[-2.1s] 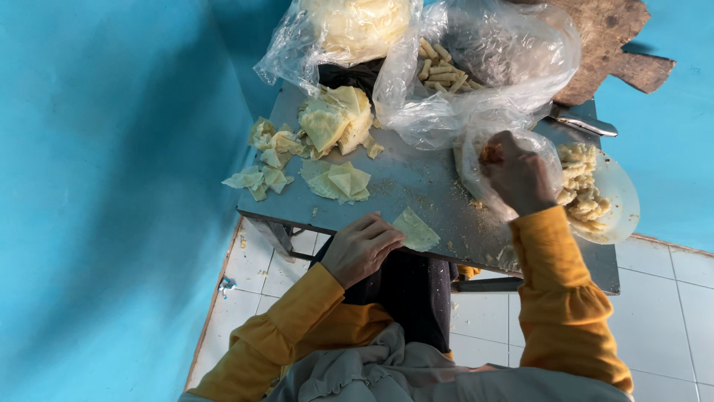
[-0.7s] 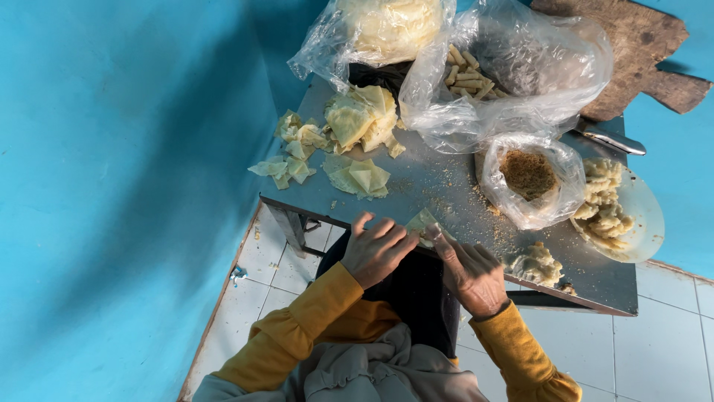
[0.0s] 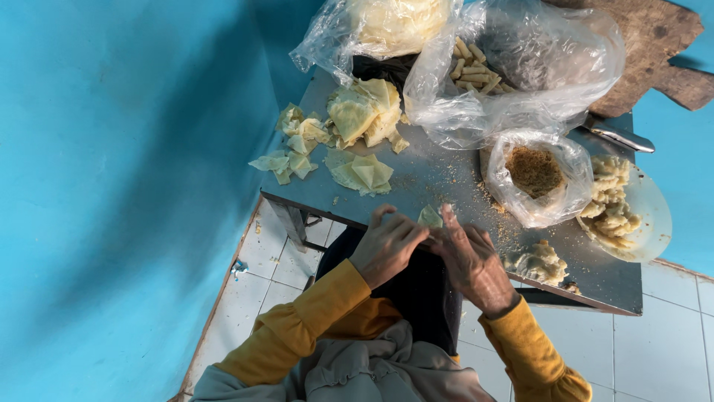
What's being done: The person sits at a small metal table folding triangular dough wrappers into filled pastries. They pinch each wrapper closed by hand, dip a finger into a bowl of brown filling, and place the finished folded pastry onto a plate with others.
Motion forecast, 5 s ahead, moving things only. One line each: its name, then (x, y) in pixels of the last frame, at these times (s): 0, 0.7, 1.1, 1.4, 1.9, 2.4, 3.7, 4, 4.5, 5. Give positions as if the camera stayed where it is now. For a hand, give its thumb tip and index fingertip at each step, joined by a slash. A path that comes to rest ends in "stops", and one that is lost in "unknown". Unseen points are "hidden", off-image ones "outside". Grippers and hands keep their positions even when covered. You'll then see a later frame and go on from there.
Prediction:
triangular dough wrapper: (431, 222) (427, 229) (430, 218) (429, 216) (424, 205) hidden hidden hidden hidden hidden
triangular dough wrapper: hidden hidden hidden hidden hidden (370, 173) (432, 233) stops
left hand: (417, 237)/(423, 231) (423, 231)/(421, 225) (413, 227)/(415, 222) (418, 239)/(421, 224) (378, 178)/(370, 143) (356, 180)/(348, 149) (414, 246)/(415, 238) stops
right hand: (439, 247)/(451, 207) (435, 229)/(436, 194) (438, 227)/(450, 185) (443, 229)/(448, 190) (436, 201)/(438, 166) (382, 172)/(387, 123) (545, 312)/(531, 266) (521, 282)/(502, 266) (443, 243)/(443, 207) (539, 182)/(525, 174)

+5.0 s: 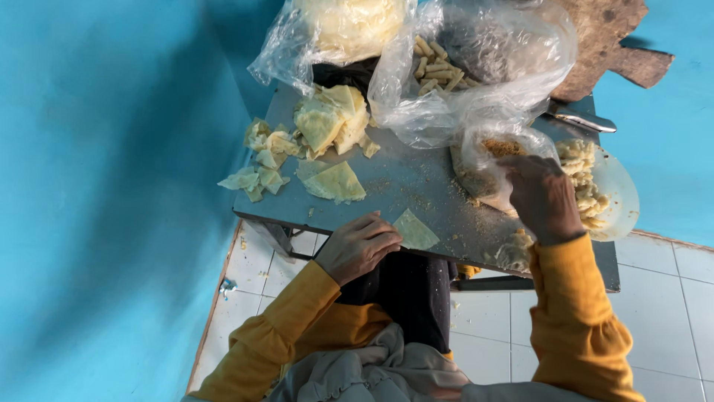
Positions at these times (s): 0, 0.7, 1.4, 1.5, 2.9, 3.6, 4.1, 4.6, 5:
triangular dough wrapper: (415, 231) (415, 231) (410, 227) (412, 226) (410, 219) (411, 216) (409, 222) (405, 206) (462, 60)
left hand: (398, 249)/(397, 241) (399, 248)/(398, 237) (401, 244)/(396, 238) (401, 242)/(396, 238) (401, 245)/(405, 229) (395, 229)/(395, 222) (399, 242)/(396, 231) (383, 191)/(364, 157) (302, 171)/(306, 149)
right hand: (513, 170)/(499, 164) (500, 173)/(501, 149) (418, 241)/(414, 226) (428, 248)/(424, 224) (421, 237)/(421, 197) (420, 231)/(423, 193) (425, 231)/(416, 200) (415, 206)/(405, 172) (371, 169)/(367, 125)

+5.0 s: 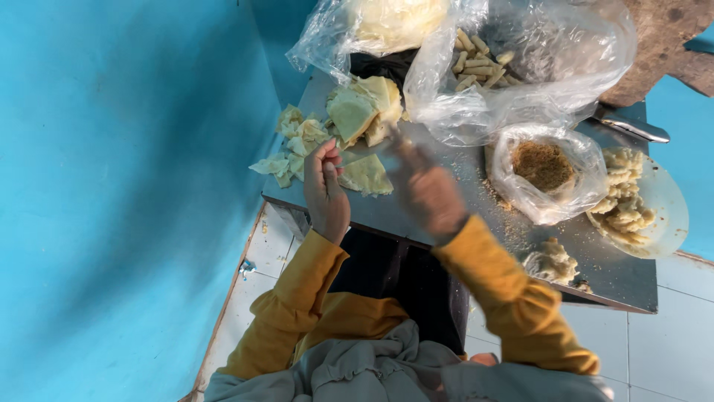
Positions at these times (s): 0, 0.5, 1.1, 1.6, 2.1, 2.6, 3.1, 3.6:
triangular dough wrapper: hidden (399, 183) (447, 199) (433, 219) (433, 225) stops
triangular dough wrapper: hidden (391, 177) (393, 198) (374, 173) stops
left hand: (328, 161)/(334, 140) (390, 176)/(389, 173) (374, 170)/(381, 187) (421, 243)/(420, 224) (414, 251)/(414, 233) (419, 247)/(418, 235) (418, 249)/(418, 237) (417, 246)/(413, 229)
right hand: (398, 164)/(399, 119) (407, 181)/(431, 136) (466, 202)/(476, 171) (457, 253)/(451, 230) (545, 299)/(527, 257) (487, 233)/(450, 213) (463, 244)/(431, 218) (543, 169)/(540, 155)

